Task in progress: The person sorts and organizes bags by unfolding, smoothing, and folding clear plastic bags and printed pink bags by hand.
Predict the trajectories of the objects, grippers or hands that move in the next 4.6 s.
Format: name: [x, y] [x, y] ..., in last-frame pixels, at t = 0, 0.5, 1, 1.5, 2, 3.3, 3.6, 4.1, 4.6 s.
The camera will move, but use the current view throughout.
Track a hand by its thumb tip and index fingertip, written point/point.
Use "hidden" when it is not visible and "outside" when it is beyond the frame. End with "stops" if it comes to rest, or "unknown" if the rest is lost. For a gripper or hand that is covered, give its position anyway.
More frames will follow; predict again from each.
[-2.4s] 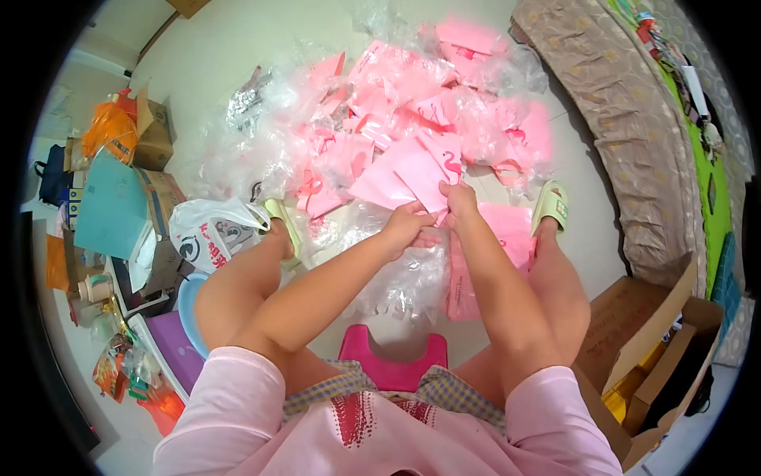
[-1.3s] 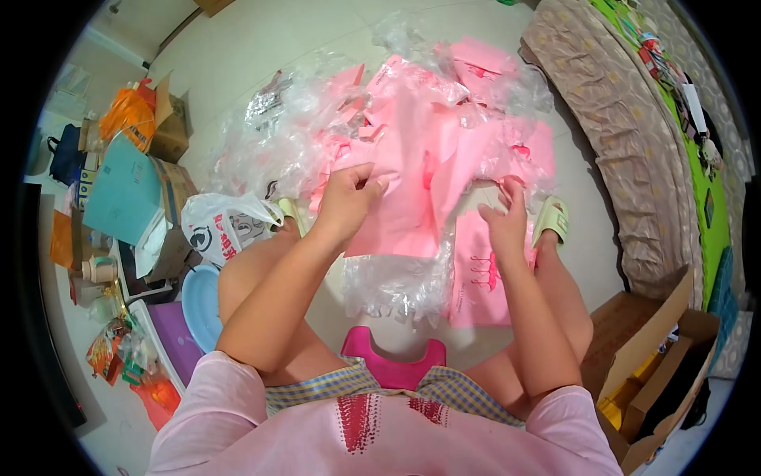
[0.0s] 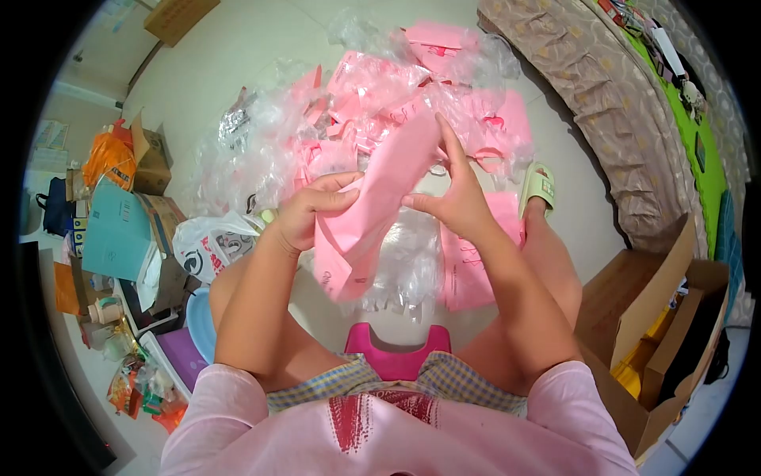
pink flamingo bag: [375, 205] [436, 193] [491, 228] [513, 233] [509, 235] [466, 256] stops
clear plastic bag with blue print: hidden hidden [331, 173] [331, 173] [331, 173] [331, 173] [331, 171] [384, 180] [412, 211]
left hand: [354, 184]/[378, 178] [351, 169]/[375, 164] [426, 204]/[427, 210] [465, 256]/[461, 253] [455, 267]/[452, 268] [343, 220]/[346, 219] [328, 208]/[331, 207] [350, 168]/[356, 159] [382, 193]/[387, 173]
right hand: [411, 195]/[437, 119] [478, 164]/[477, 158] [513, 208]/[530, 185] [528, 242]/[528, 236] [520, 241]/[529, 234] [351, 207]/[349, 199] [328, 170]/[337, 160] [393, 181]/[396, 175] [421, 168]/[422, 164]

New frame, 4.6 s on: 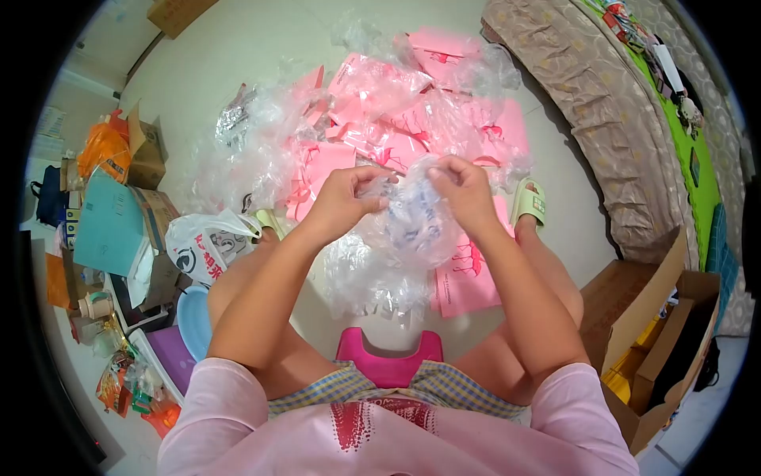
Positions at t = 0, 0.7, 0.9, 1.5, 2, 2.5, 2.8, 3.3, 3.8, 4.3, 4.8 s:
clear plastic bag with blue print: [413, 218] [405, 198] [404, 214] [377, 238] [379, 231] [387, 244] [400, 234] [385, 221] [407, 201] [414, 205] [415, 194]
left hand: [387, 200]/[392, 179] [343, 162]/[329, 139] [380, 196]/[381, 157] [370, 166]/[366, 174] [360, 159]/[356, 165] [385, 180]/[379, 181] [368, 224]/[363, 213] [385, 179]/[378, 181] [384, 183]/[382, 184] [367, 188]/[351, 191] [365, 171]/[354, 202]
right hand: [426, 176]/[426, 172] [448, 156]/[446, 159] [419, 174]/[420, 181] [391, 192]/[391, 189] [425, 239]/[422, 229] [394, 197]/[397, 185] [430, 169]/[433, 168] [403, 187]/[405, 187] [422, 164]/[426, 169] [456, 140]/[460, 157] [457, 133]/[456, 159]

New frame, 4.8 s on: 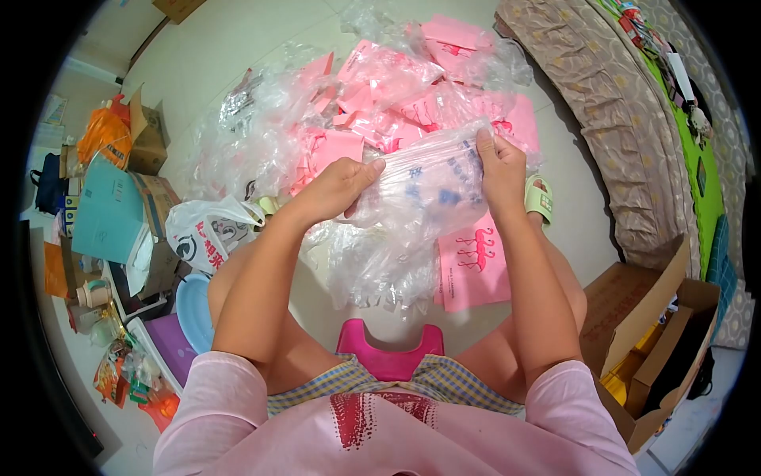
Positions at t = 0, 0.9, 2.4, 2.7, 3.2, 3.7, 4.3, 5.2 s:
clear plastic bag with blue print: [428, 188] [418, 161] [410, 170] [413, 179] [406, 188] [412, 184] [375, 194] [379, 218]
left hand: [381, 162]/[366, 194] [378, 152]/[360, 161] [363, 144]/[373, 161] [386, 142]/[384, 143] [350, 130]/[362, 134] [285, 115]/[292, 123] [332, 133]/[343, 135] [342, 233]/[337, 168]
right hand: [476, 128]/[473, 155] [465, 137]/[455, 155] [474, 134]/[465, 138] [464, 138]/[454, 143] [461, 136]/[446, 147] [463, 136]/[449, 150] [442, 163]/[439, 142] [442, 219]/[436, 167]

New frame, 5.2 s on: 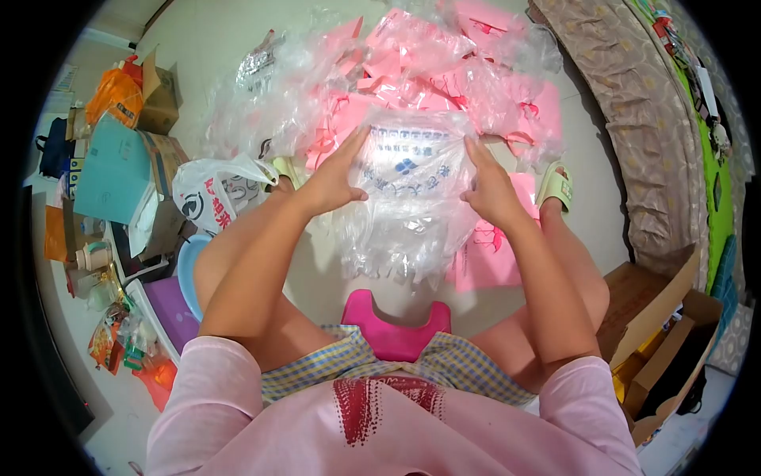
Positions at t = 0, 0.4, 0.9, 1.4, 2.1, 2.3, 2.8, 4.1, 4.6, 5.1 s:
clear plastic bag with blue print: [407, 181] [397, 184] [397, 217] [394, 211] [395, 210] [393, 212] [380, 213] [396, 223] stops
clear plastic bag with red print: hidden hidden [328, 195] [328, 195] [328, 195] [328, 195] [328, 195] [334, 191] [443, 157] [416, 161]
left hand: [366, 193]/[367, 124] [358, 189]/[357, 127] [351, 216]/[369, 172] [367, 215]/[380, 178] [371, 221]/[388, 181] [375, 223]/[387, 187] [342, 228]/[345, 201] [345, 183]/[347, 182] [420, 152]/[419, 107] [410, 113]/[406, 126]
right hand: [472, 188]/[471, 134] [453, 188]/[458, 137] [445, 225]/[443, 191] [433, 228]/[435, 200] [421, 208]/[415, 181] [420, 212]/[412, 187] [405, 236]/[403, 215] [370, 180]/[366, 204] [455, 151]/[443, 150] [454, 173]/[449, 173]

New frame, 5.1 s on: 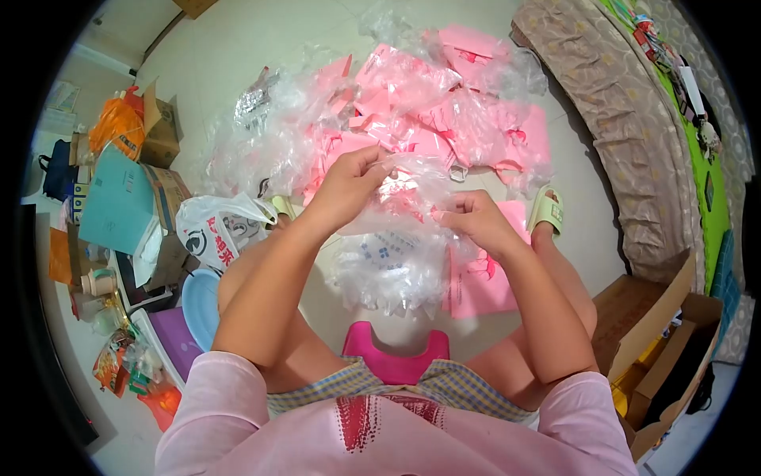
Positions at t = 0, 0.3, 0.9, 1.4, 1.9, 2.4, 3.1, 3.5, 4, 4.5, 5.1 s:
clear plastic bag with red print: [403, 203] [413, 211] [420, 208] [411, 215] [418, 202] [386, 204] [383, 204] [381, 213] [422, 193] [413, 198] [419, 201]
left hand: [392, 164]/[390, 175] [414, 180]/[409, 188] [409, 196]/[406, 175] [410, 199]/[415, 188] [415, 201]/[416, 187] [363, 150]/[360, 149] [356, 142]/[357, 142] [386, 156]/[385, 158] [408, 193]/[399, 168] [404, 216]/[404, 195] [384, 153]/[386, 167]
right hand: [437, 216]/[433, 215] [441, 188]/[435, 181] [450, 170]/[446, 177] [434, 186]/[439, 182] [429, 192]/[434, 179] [424, 200]/[424, 195] [461, 195]/[457, 186] [427, 222]/[427, 195] [443, 180]/[445, 170] [442, 191]/[436, 174] [464, 169]/[465, 174]

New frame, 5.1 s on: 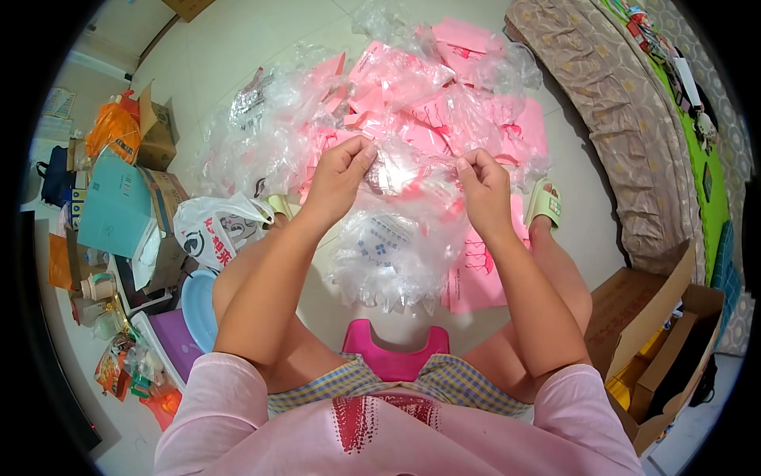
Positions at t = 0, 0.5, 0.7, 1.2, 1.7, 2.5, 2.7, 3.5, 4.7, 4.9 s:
clear plastic bag with red print: [414, 195] [414, 225] [410, 229] [418, 221] [427, 209] [421, 165] [406, 155] [410, 167] [406, 242] [390, 224]
left hand: [376, 147]/[378, 161] [388, 153]/[386, 170] [395, 160]/[385, 180] [412, 195]/[398, 197] [386, 168]/[373, 171] [371, 151]/[374, 164] [359, 143]/[366, 153] [348, 134]/[359, 142] [381, 208]/[385, 185] [371, 179]/[367, 167]
right hand: [457, 161]/[458, 166] [446, 166]/[448, 173] [434, 172]/[437, 177] [446, 163]/[444, 170] [487, 141]/[476, 158] [483, 134]/[480, 173] [464, 140]/[459, 165] [459, 157]/[452, 159] [442, 184]/[438, 159] [436, 185]/[463, 124]

